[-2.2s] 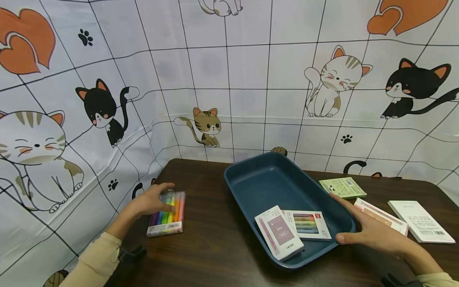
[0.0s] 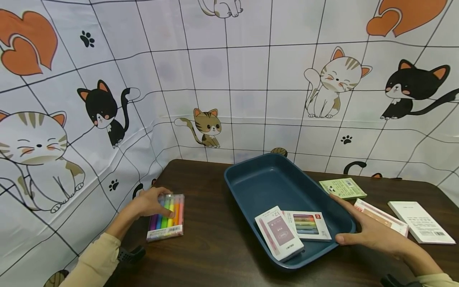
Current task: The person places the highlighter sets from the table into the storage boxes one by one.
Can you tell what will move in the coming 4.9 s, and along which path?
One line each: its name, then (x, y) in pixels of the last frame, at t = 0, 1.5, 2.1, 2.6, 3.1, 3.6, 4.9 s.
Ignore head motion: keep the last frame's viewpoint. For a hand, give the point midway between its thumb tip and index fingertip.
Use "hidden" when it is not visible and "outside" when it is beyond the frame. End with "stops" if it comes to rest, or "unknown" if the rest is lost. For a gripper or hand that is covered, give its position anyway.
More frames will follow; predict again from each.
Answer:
clear pack of rainbow highlighters: (166, 218) (166, 223) (166, 220) (178, 214) (193, 218) (211, 221) (265, 198)
left hand: (171, 204) (169, 202) (170, 197) (179, 192) (194, 192) (210, 194) (252, 178)

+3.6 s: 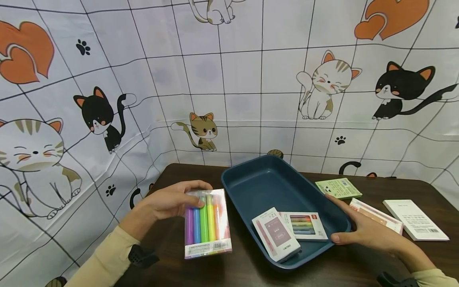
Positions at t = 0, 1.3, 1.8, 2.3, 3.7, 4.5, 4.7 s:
clear pack of rainbow highlighters: (207, 223) (261, 199) (271, 202) (284, 207) (304, 219) stops
left hand: (206, 196) (248, 180) (260, 182) (274, 186) (285, 181) (268, 169) (258, 169)

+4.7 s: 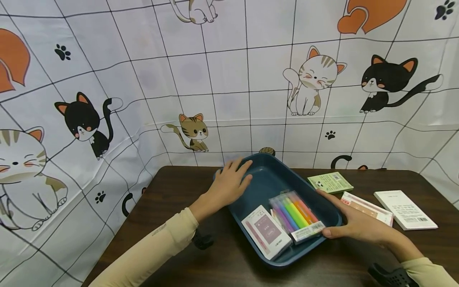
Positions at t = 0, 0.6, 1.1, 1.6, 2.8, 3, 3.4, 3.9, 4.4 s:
left hand: (248, 168) (220, 166) (215, 168) (216, 172) stops
right hand: (316, 206) (316, 206) (316, 206) (316, 206) (315, 206) (315, 206) (323, 199) (336, 188) (344, 195)

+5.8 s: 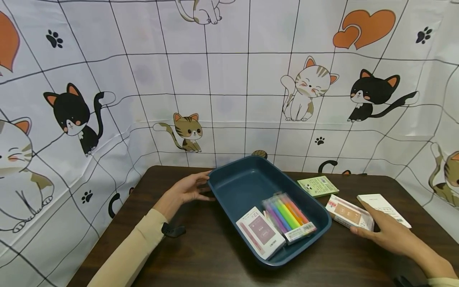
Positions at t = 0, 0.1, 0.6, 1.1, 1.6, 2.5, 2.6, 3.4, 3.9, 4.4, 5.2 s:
white and orange highlighter box: (349, 214) (349, 214) (348, 214) (347, 214) (347, 213) (348, 214) (348, 214) (360, 208) (353, 186) (316, 183) (267, 176)
right hand: (352, 212) (352, 211) (352, 213) (352, 214) (349, 215) (354, 210) (356, 210) (368, 200) (367, 182) (331, 179) (278, 170)

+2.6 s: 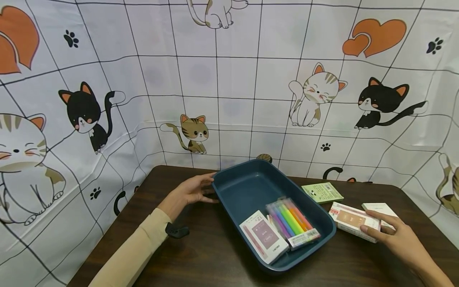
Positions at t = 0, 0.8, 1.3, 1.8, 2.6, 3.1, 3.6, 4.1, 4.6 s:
white and orange highlighter box: (354, 221) (366, 215) (361, 193) (324, 189) (275, 179) (256, 177) (253, 180) (249, 185) (252, 194)
right hand: (361, 217) (374, 207) (373, 190) (338, 186) (283, 174) (262, 171) (257, 173) (252, 171) (257, 166)

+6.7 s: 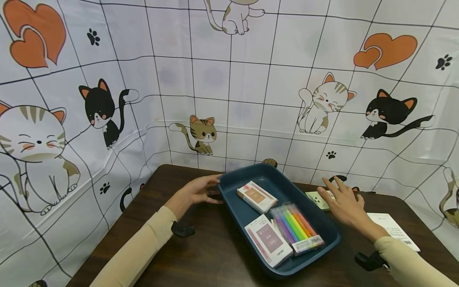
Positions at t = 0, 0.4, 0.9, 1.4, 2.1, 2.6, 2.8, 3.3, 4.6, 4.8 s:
right hand: (318, 182) (324, 182) (327, 184) (326, 191) (322, 192) (322, 195) (321, 195) (320, 194) (326, 193) (328, 192)

